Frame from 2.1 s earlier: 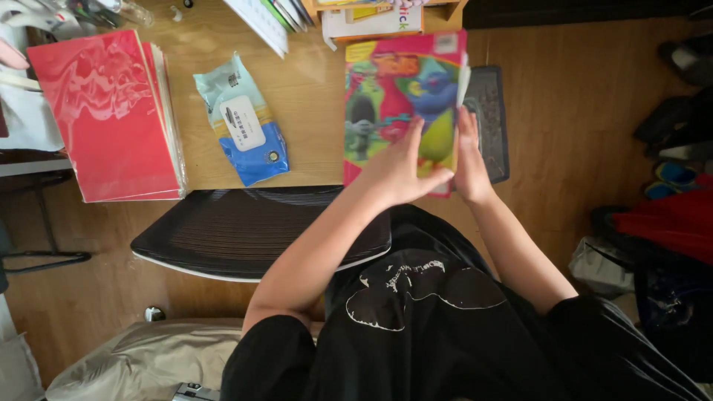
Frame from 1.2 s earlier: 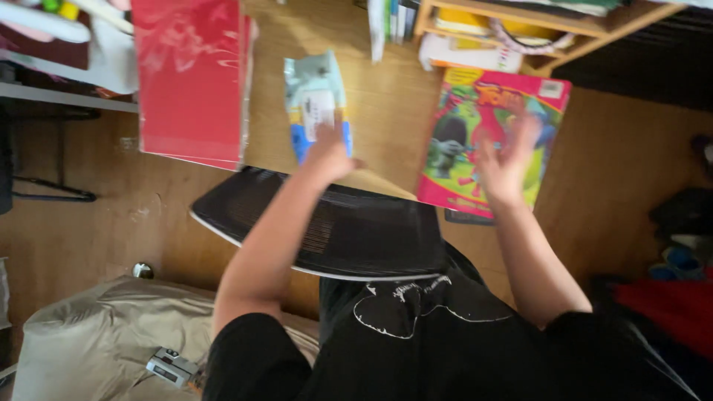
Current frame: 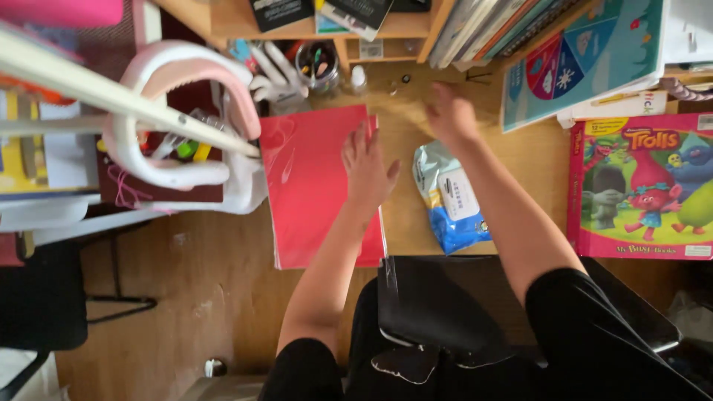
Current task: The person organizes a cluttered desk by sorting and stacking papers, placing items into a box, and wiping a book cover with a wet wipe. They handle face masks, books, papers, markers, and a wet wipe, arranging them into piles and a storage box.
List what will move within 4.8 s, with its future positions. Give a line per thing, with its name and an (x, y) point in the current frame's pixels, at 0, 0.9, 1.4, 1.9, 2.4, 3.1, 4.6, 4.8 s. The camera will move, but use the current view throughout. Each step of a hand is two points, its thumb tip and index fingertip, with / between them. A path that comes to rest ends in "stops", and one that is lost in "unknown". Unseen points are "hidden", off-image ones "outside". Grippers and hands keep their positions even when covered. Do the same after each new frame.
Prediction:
blue wet wipes pack: (452, 197) (452, 197) (452, 197) (452, 197) (452, 197) (452, 197) (463, 181) (473, 193)
small black hair pins: (479, 77) (479, 86) (455, 104) outside hidden hidden hidden hidden
small white scrap: (392, 87) (494, 132) (485, 129) (553, 83) outside (655, 202) hidden hidden
small black ring: (405, 79) hidden hidden outside hidden hidden hidden hidden
left hand: (398, 166)/(378, 132) (471, 80)/(468, 87) (461, 96)/(458, 103) outside outside outside (466, 218)/(459, 185) (476, 222)/(471, 186)
right hand: (426, 107)/(435, 85) (491, 124)/(495, 121) (497, 122)/(500, 121) outside outside (686, 202)/(687, 199) (473, 209)/(470, 160) (477, 179)/(496, 178)

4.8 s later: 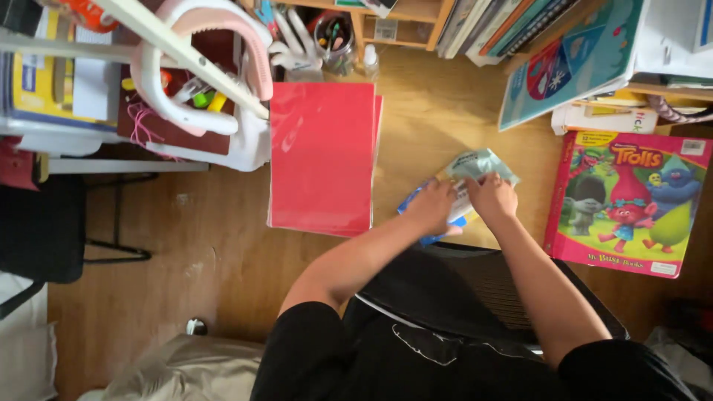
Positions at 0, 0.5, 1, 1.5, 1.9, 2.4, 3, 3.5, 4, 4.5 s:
blue wet wipes pack: (459, 196) (455, 187) (447, 193) (445, 192) (446, 196) (439, 172) (439, 166) (434, 164) (432, 161) (426, 160)
white wet wipe: hidden hidden hidden hidden hidden (491, 200) outside (546, 178) (546, 178) (492, 210)
crumpled white wet wipe: hidden hidden hidden hidden hidden hidden (583, 215) (481, 154) (486, 117) (486, 117)
left hand: (454, 222)/(456, 187) (458, 203)/(453, 185) (419, 183)/(419, 182) (413, 186)/(416, 187) (415, 184)/(414, 188) (476, 223)/(443, 153) (415, 168)/(420, 161) (453, 166)/(434, 148) (451, 186)/(440, 160) (485, 230)/(514, 180)
right hand: (464, 182)/(483, 185) (454, 203)/(481, 165) (445, 203)/(451, 186) (440, 203)/(444, 201) (450, 200)/(454, 200) (529, 203)/(527, 209) (689, 193)/(676, 196) (487, 163)/(495, 149) (475, 166)/(495, 142) (505, 224)/(506, 215)

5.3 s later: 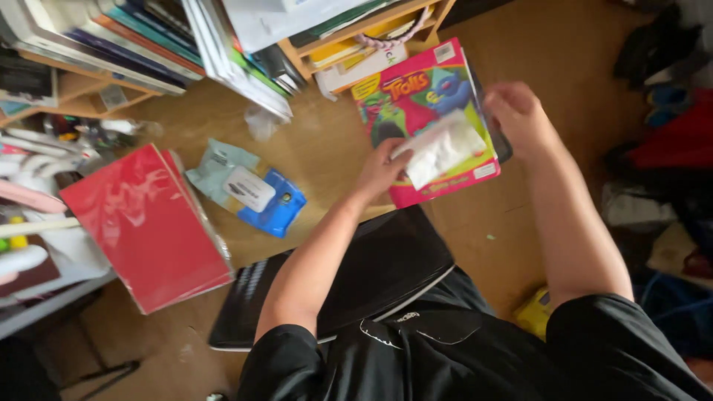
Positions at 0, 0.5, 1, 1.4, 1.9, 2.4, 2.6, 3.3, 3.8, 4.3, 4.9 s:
pink Trolls book stack: (426, 123) (426, 123) (426, 123) (426, 123) (429, 123) (315, 186) (256, 212) (274, 233) (290, 217) (327, 174) (318, 179)
white wet wipe: (441, 148) (461, 58) (473, 61) (455, 85) (471, 101) (411, 174) (376, 143) (349, 165) (321, 72) (432, 40) (466, 44)
left hand: (413, 156)/(408, 145) (421, 207)/(435, 197) (415, 206)/(432, 197) (409, 206)/(428, 196) (419, 137)/(389, 140) (306, 221)/(290, 212) (247, 263)/(242, 249) (243, 265)/(244, 238) (257, 247)/(257, 226) (298, 205)/(296, 188) (295, 215)/(288, 197)
right hand: (482, 103)/(483, 101) (417, 118)/(416, 104) (417, 103)/(410, 75) (407, 129)/(395, 96) (452, 134)/(458, 99) (413, 187)/(402, 164) (358, 166)/(348, 135) (343, 198)/(326, 176) (310, 114)/(307, 80) (391, 42)/(406, 16) (426, 81)/(434, 49)

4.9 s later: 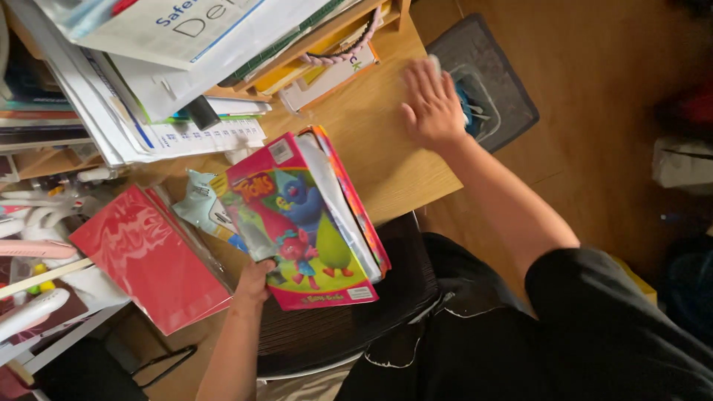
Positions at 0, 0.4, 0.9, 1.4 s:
pink Trolls book stack: (303, 221) (312, 220) (351, 195) (414, 152)
white wet wipe: (435, 78) (375, 133) (455, 159) (535, 123)
left hand: (280, 264)/(274, 243) (288, 258)/(283, 238) (337, 226)/(325, 213) (400, 187)/(370, 167)
right hand: (402, 113)/(407, 75) (377, 161)/(367, 144) (457, 183)/(438, 170) (546, 113)/(549, 106)

